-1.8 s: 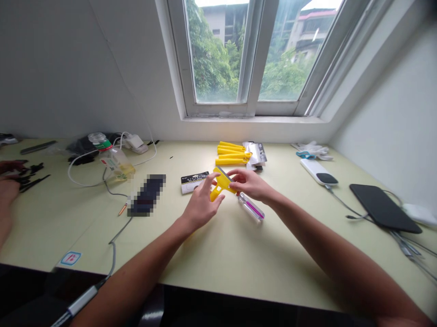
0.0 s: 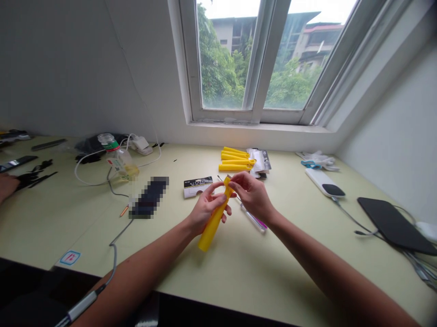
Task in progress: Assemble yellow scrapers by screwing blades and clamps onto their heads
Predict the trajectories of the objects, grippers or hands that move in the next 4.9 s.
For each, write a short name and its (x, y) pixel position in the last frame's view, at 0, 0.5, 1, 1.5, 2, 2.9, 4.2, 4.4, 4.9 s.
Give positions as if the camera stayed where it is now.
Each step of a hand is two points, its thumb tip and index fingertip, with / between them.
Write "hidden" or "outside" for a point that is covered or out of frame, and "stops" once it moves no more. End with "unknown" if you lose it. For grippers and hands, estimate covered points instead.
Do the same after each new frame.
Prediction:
yellow scraper: (217, 214) (218, 220) (217, 217) (216, 217) (215, 219) (218, 221) (208, 202) stops
screwdriver with clear purple handle: (242, 205) (242, 205) (242, 205) (242, 205) (242, 205) (242, 205) (257, 186) (276, 171) (270, 177)
left hand: (228, 196)/(227, 184) (229, 200)/(230, 186) (227, 199)/(228, 185) (229, 198)/(228, 186) (229, 197)/(229, 187) (236, 205)/(234, 194) (216, 185)/(208, 181) stops
right hand: (230, 184)/(232, 184) (232, 186)/(234, 187) (235, 188)/(233, 189) (234, 190)/(233, 192) (235, 189)/(233, 192) (236, 196)/(231, 191) (266, 193)/(257, 184) (290, 173)/(281, 169) (290, 178)/(275, 170)

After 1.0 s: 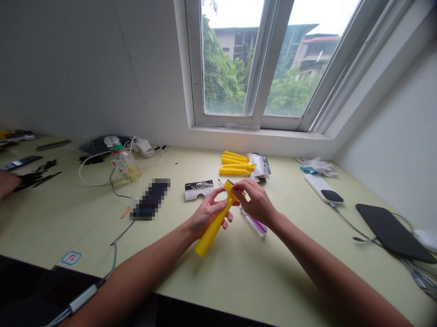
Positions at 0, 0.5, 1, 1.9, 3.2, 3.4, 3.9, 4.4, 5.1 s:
yellow scraper: (217, 219) (216, 219) (215, 221) (219, 223) (208, 204) (207, 206) stops
screwdriver with clear purple handle: (242, 211) (242, 211) (242, 211) (242, 211) (256, 189) (274, 175) (269, 180) (269, 180) (268, 184)
left hand: (228, 201)/(228, 188) (229, 200)/(228, 189) (229, 200)/(229, 190) (236, 208)/(234, 196) (217, 188)/(209, 183) stops
right hand: (235, 191)/(233, 192) (234, 193)/(233, 195) (235, 192)/(233, 195) (236, 199)/(231, 194) (265, 197)/(256, 188) (288, 177)/(279, 173) (288, 182)/(274, 174) (290, 181)/(277, 174) (289, 185)/(275, 178)

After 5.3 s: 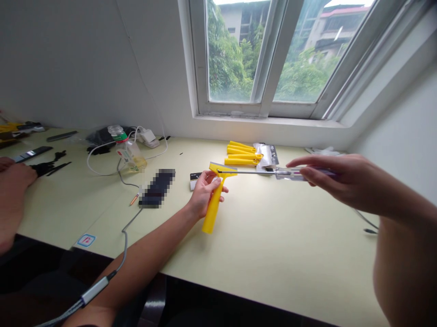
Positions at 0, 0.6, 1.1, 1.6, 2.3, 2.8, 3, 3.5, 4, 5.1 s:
screwdriver with clear purple handle: (280, 174) (284, 173) (287, 169) (287, 168) (292, 170) (288, 171) (289, 174) (277, 169) (277, 163) (273, 159)
right hand: (304, 173)/(288, 167) (309, 171)/(294, 166) (313, 166)/(299, 164) (313, 166)/(298, 163) (318, 171)/(305, 163) (313, 172)/(300, 164) (314, 180)/(305, 167) (306, 167)/(294, 153) (295, 157)/(299, 138) (288, 159)/(289, 142)

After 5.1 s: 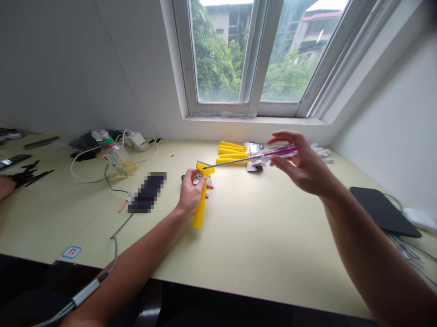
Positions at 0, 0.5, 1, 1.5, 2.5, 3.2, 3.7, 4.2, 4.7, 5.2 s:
yellow scraper: (201, 193) (201, 193) (201, 193) (201, 194) (193, 184) (180, 172) (164, 168) (181, 169) (195, 175) (230, 197)
screwdriver with clear purple handle: (254, 157) (253, 158) (253, 159) (252, 162) (233, 172) (230, 180) stops
black and white card sleeve: (195, 181) (195, 181) (195, 181) (195, 181) (195, 181) (196, 178) (196, 190) (197, 188) (198, 190) (215, 169)
left hand: (210, 176)/(203, 174) (210, 175)/(203, 174) (209, 175)/(202, 174) (209, 174)/(201, 173) (191, 170)/(187, 164) (177, 163)/(170, 158) (160, 158)/(156, 158) (184, 164)/(176, 159) (195, 165)/(193, 161) (202, 168)/(202, 159)
right hand: (272, 157)/(273, 140) (272, 158)/(272, 141) (270, 160)/(271, 144) (271, 159)/(271, 147) (241, 177)/(239, 171) (203, 186)/(207, 164) (215, 190)/(210, 190) (214, 182)/(215, 185) (207, 191)/(210, 179) (227, 170)/(236, 158)

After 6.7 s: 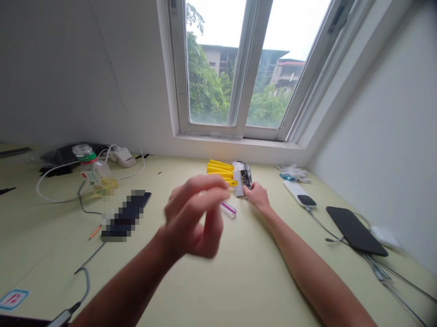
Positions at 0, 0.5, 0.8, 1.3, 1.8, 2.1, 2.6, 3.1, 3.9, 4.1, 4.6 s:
yellow scraper: (229, 183) (226, 184) (226, 186) (224, 182) (224, 186) (224, 194) (229, 192) (231, 196) (233, 204) (228, 196) (230, 195)
screwdriver with clear purple handle: (221, 202) (221, 202) (221, 202) (221, 202) (221, 202) (221, 202) (221, 214) (305, 247) (273, 200) stops
black and white card sleeve: (244, 181) (242, 182) (243, 185) (243, 183) (246, 182) (242, 179) (241, 179) (241, 182) (236, 185) (231, 178) (231, 178)
bunch of yellow scrapers in card sleeves: (227, 171) (227, 172) (226, 173) (226, 171) (222, 176) (216, 181) (213, 181) (211, 185) (207, 197) (205, 193) (204, 194)
left hand: (200, 198)/(199, 192) (225, 189)/(227, 179) (223, 187)/(225, 174) (219, 163)/(220, 160) (220, 171)/(217, 169) (214, 176)/(211, 176) (225, 189)/(224, 178) (229, 195)/(227, 182) (227, 206)/(220, 191) (225, 205)/(218, 189) (225, 204)/(222, 189)
right hand: (245, 187)/(248, 189) (243, 184)/(249, 178) (225, 191)/(222, 173) (216, 186)/(218, 170) (220, 189)/(215, 175) (230, 194)/(211, 183) (236, 219)/(225, 212) (323, 261)/(305, 239) (229, 207)/(233, 197) (227, 203)/(229, 192) (230, 201)/(230, 193)

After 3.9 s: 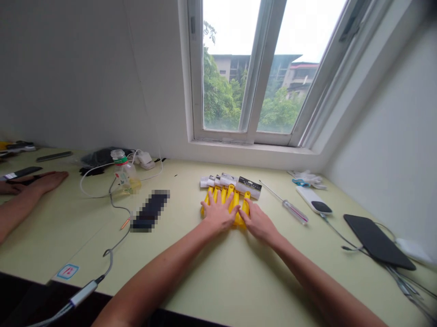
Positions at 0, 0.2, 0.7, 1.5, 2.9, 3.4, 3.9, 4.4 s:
yellow scraper: (245, 205) (241, 198) (242, 197) (242, 197) (245, 196) (229, 213) (233, 221) (239, 241)
black and white card sleeve: (249, 187) (243, 181) (243, 181) (243, 181) (244, 182) (234, 193) (248, 207) (247, 216)
bunch of yellow scrapers in card sleeves: (221, 197) (219, 194) (218, 194) (219, 194) (216, 184) stops
left hand: (240, 206)/(232, 193) (238, 205)/(231, 191) (238, 205)/(235, 191) (235, 206)/(232, 193) (229, 195)/(230, 184) (231, 202)/(231, 206) (234, 212)/(228, 196) (234, 211)/(230, 213)
right hand: (242, 208)/(245, 199) (240, 205)/(241, 194) (242, 202)/(242, 195) (242, 203)/(243, 196) (245, 197)/(244, 193) (234, 215)/(234, 211) (257, 197)/(251, 197) (251, 205)/(250, 211)

